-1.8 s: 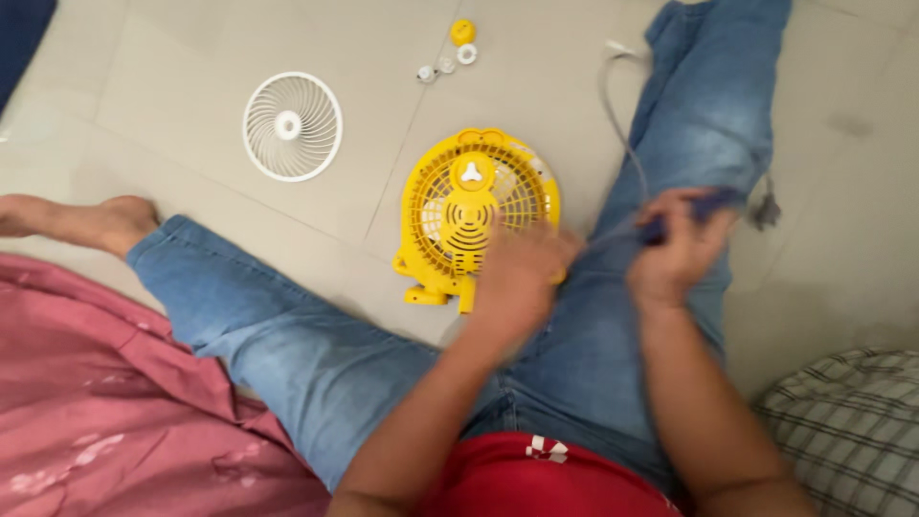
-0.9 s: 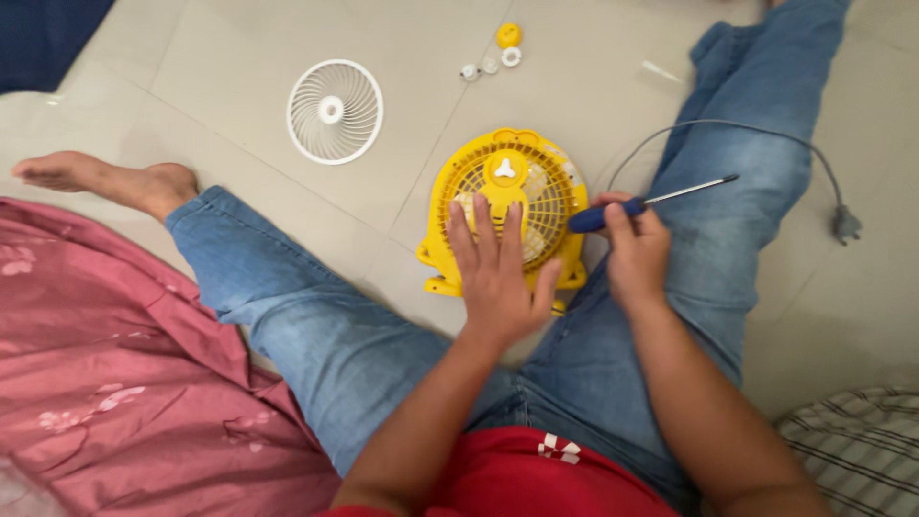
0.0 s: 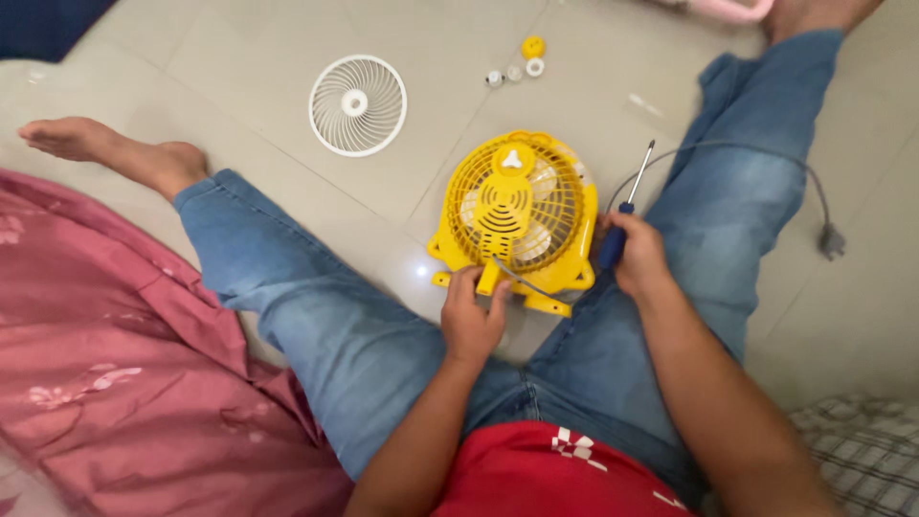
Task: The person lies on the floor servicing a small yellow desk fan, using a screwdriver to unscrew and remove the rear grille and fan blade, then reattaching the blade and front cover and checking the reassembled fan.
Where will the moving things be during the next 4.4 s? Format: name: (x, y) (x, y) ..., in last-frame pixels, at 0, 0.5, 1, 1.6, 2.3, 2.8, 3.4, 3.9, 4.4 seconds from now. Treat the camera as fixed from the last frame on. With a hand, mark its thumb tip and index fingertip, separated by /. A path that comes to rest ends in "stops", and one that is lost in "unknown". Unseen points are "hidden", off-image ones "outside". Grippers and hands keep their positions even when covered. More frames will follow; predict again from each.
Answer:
yellow and blue minion desk fan: (514, 218) (497, 212) (549, 253) (521, 230) (538, 231) (647, 116) (490, 263) (501, 266) (506, 262)
blue-handled screwdriver: (625, 213) (594, 295) (551, 61) (669, 230) (665, 252) (816, 170) (588, 193) (598, 203) (619, 157)
left hand: (505, 284)/(482, 270) (454, 257)/(449, 260) (458, 272)/(477, 268) (452, 277)/(493, 257) (470, 259)/(503, 253) (432, 247)/(456, 245) (423, 271)/(430, 245) (440, 274)/(442, 248) (409, 230)/(400, 215)
right hand: (611, 206)/(604, 217) (586, 330)/(607, 327) (571, 93)/(584, 51) (632, 239)/(646, 237) (609, 254)/(626, 250) (724, 167)/(768, 166) (562, 230)/(588, 229) (571, 239)/(598, 244) (617, 175)/(623, 178)

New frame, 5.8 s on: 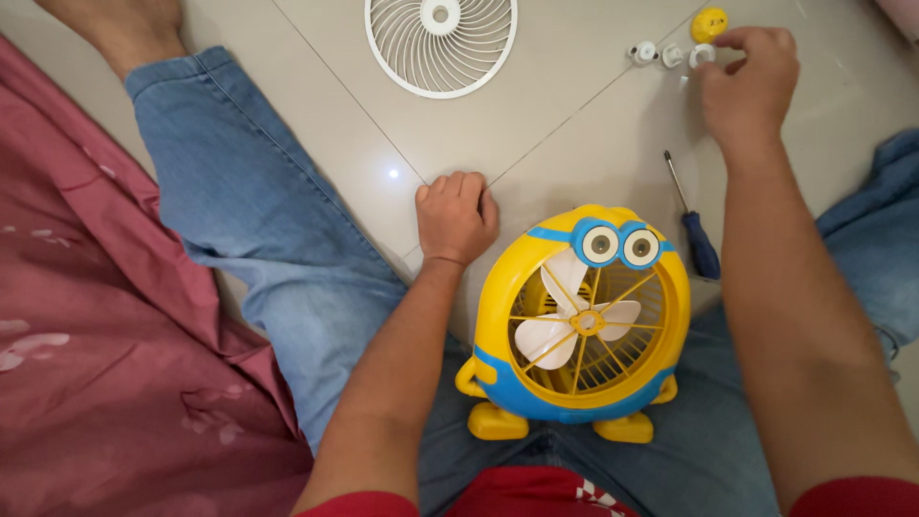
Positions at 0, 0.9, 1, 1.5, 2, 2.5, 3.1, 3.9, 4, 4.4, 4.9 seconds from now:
round white fan grille: (441, 23) (467, 49) (485, 58) (506, 108) (478, 146) stops
small white plastic hub piece: (645, 53) (645, 53) (645, 53) (645, 53) (645, 53) (644, 49) (681, 106) (639, 337) (630, 336) (588, 349) (519, 298)
left hand: (485, 192)/(482, 191) (489, 193)/(482, 189) (490, 192)/(483, 190) (489, 186)/(479, 178) (493, 182)/(458, 138) (493, 184)/(459, 139) (494, 182)/(460, 137) (423, 194)/(407, 173) (439, 247)/(429, 224) (555, 383)/(562, 374) (472, 324)/(463, 306)
right hand: (710, 67)/(714, 41) (506, 126)/(474, 44) (518, 133)/(489, 50) (542, 143)/(520, 96) (673, 42)/(676, 23) (647, 56)/(650, 37) (702, 101)/(692, 87) (665, 339)/(653, 317) (653, 339)/(644, 315) (621, 351)/(620, 329) (614, 346)/(612, 331)

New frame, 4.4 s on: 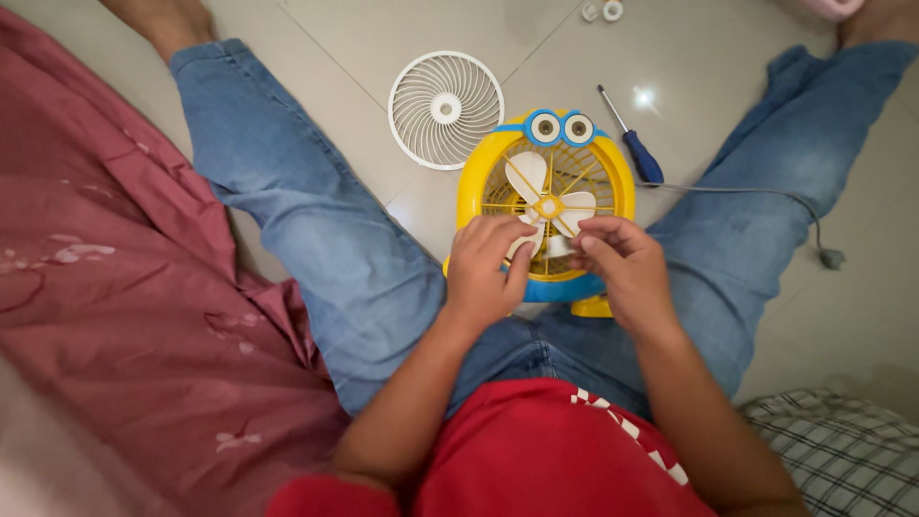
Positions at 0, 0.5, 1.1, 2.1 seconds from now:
small white plastic hub piece: (560, 247) (498, 218) (498, 218) hidden
left hand: (527, 247)/(530, 231) (457, 228)/(448, 210) (436, 210)/(448, 206) (494, 217)/(499, 204)
right hand: (587, 241)/(583, 225) (582, 243)/(579, 232) (576, 240)/(579, 218) (522, 232)/(524, 227)

